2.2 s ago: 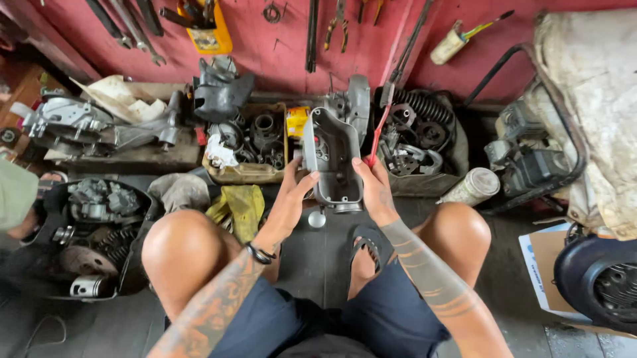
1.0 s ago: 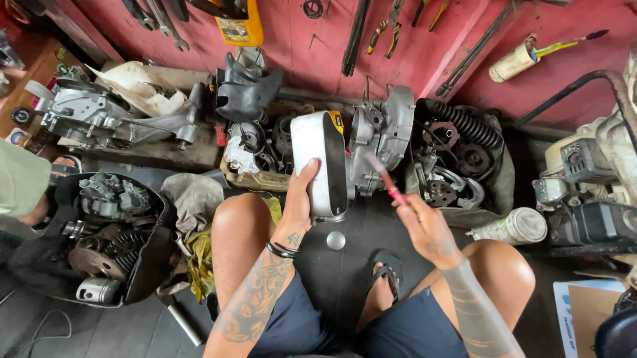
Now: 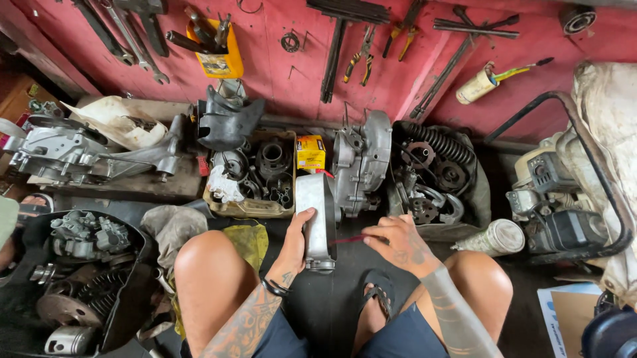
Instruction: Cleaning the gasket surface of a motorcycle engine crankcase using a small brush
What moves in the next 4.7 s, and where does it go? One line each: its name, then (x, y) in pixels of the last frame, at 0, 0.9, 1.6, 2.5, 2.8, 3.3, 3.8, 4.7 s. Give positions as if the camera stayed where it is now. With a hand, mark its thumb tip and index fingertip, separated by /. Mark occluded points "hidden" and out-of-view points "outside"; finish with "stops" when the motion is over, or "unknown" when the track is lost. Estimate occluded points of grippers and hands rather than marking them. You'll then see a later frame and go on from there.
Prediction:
small red-handled brush: (353, 240) (360, 226) (358, 232) (362, 228) (361, 231) (370, 216) (359, 228) (366, 216)
left hand: (317, 206)/(306, 205) (322, 207)/(314, 205) (322, 207)/(313, 204) (323, 213)/(316, 205) (326, 213)/(320, 204) (322, 211)/(320, 207) (324, 211)/(319, 205) (326, 207)/(316, 201)
right hand: (366, 237)/(362, 233) (374, 228)/(374, 224) (368, 233)/(369, 231) (377, 228)/(379, 227) (369, 229)/(373, 229) (385, 218)/(386, 215) (370, 228)/(373, 227) (383, 214)/(386, 216)

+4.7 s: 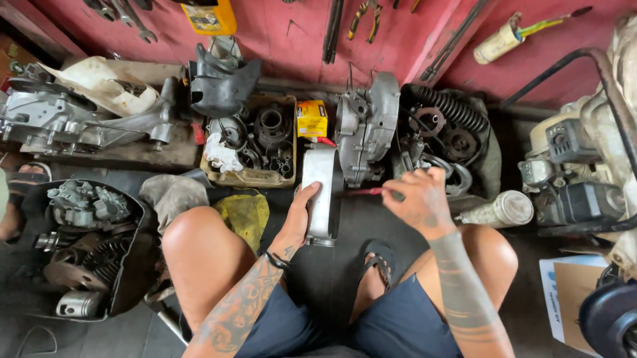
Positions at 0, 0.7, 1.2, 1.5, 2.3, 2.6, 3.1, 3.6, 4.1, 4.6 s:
small red-handled brush: (368, 191) (358, 212) (371, 196) (369, 196) (364, 198) (364, 199) (353, 217) (355, 216) (363, 206) (357, 215)
left hand: (325, 181)/(316, 174) (324, 186)/(320, 178) (334, 188)/(322, 175) (332, 185)/(317, 175) (332, 186)/(319, 180) (331, 183)/(315, 180) (328, 188)/(322, 183) (324, 186)/(318, 180) (327, 186)/(314, 182) (326, 189)/(324, 186)
right hand: (386, 189)/(389, 191) (365, 209)/(372, 211) (385, 197)/(389, 198) (380, 197)/(385, 197) (375, 199)/(378, 198) (378, 197)/(380, 196) (360, 214)/(366, 215) (363, 214)/(367, 213) (375, 205)/(379, 202) (362, 213)/(367, 210)

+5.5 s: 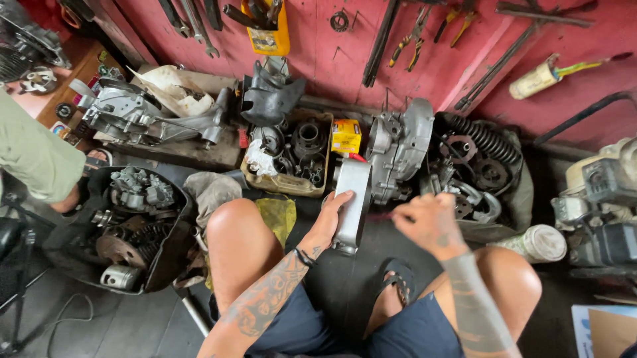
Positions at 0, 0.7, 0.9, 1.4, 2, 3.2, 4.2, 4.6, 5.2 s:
silver metal engine housing: (351, 205) (352, 205) (353, 204) (353, 206) (349, 205) (347, 204) (347, 202) (339, 204) (341, 204)
small red-handled brush: (385, 216) (388, 215) (392, 209) (380, 228) (380, 218) (392, 207) (394, 213) (482, 165) (501, 189)
left hand: (357, 193)/(349, 190) (358, 193)/(355, 192) (358, 191)/(350, 192) (361, 193)/(355, 193) (356, 191)/(350, 191) (359, 187)/(342, 187) (352, 190)/(349, 188) (342, 187)/(338, 183) (334, 189)/(341, 187)
right hand: (395, 218)/(398, 216) (399, 216)/(402, 213) (405, 209)/(408, 208) (385, 226)/(389, 224) (388, 218)/(394, 219) (404, 207)/(407, 207) (406, 214)/(407, 212) (480, 186)/(467, 193) (505, 203)/(489, 202)

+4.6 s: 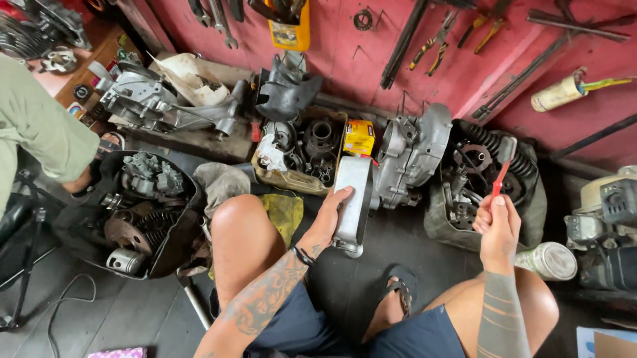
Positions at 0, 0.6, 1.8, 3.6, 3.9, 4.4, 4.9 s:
silver metal engine housing: (351, 205) (353, 206) (366, 204) (351, 199) (352, 202) (356, 198) (363, 202)
small red-handled brush: (501, 177) (520, 202) (396, 225) hidden (534, 178) (535, 187) (411, 223)
left hand: (357, 188)/(351, 184) (348, 189)/(354, 188) (372, 192)/(365, 190) (346, 180)/(352, 181) (346, 185)/(354, 185) (350, 181)/(358, 185) (371, 191)/(362, 190)
right hand: (497, 198)/(482, 204) (523, 217)/(506, 215) (403, 226)/(404, 222) (587, 218)/(594, 233) (511, 191)/(496, 189) (509, 199)/(501, 201) (406, 223)/(409, 221)

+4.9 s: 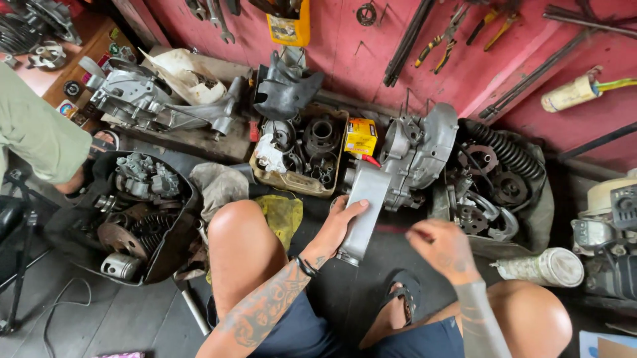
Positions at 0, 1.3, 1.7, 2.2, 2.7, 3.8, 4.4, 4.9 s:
silver metal engine housing: (363, 213) (362, 212) (359, 213) (375, 249) (368, 248) (398, 230) (403, 234) (395, 225)
small red-handled brush: (413, 234) (408, 222) (473, 210) (448, 261) (416, 258) (461, 251) (453, 236) (497, 208)
left hand: (371, 203)/(362, 200) (368, 200)/(361, 201) (355, 198)/(360, 199) (372, 231)/(376, 236) (367, 229)/(375, 230) (393, 218)/(397, 220) (402, 219)/(406, 224) (381, 212)/(399, 218)
right hand: (408, 234)/(411, 231) (426, 229)/(429, 227) (489, 229)/(488, 233) (458, 266)/(471, 264) (428, 258)/(441, 255) (482, 247)/(499, 250) (467, 239)/(483, 240) (524, 212)/(529, 213)

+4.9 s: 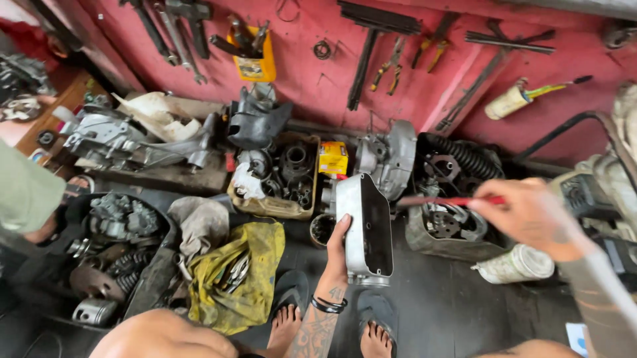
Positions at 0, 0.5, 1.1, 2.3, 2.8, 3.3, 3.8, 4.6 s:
silver metal engine housing: (363, 227) (359, 202) (368, 231) (375, 224) (374, 227) stops
small red-handled brush: (453, 201) (524, 175) (427, 225) (425, 240) (428, 237) (430, 236) (433, 226) (430, 228)
left hand: (348, 215)/(367, 220) (346, 198)/(364, 194) (360, 223)/(364, 204) (369, 217)/(370, 205) (371, 214)/(365, 200) (368, 220)/(383, 220) (363, 220)/(374, 214) (362, 220)/(368, 206)
right hand: (475, 201)/(481, 202) (393, 354)/(397, 344) (441, 229)/(448, 227) (436, 235)/(446, 232) (438, 232)/(450, 232) (441, 232)/(452, 231) (440, 224)/(454, 230) (436, 227)/(429, 231)

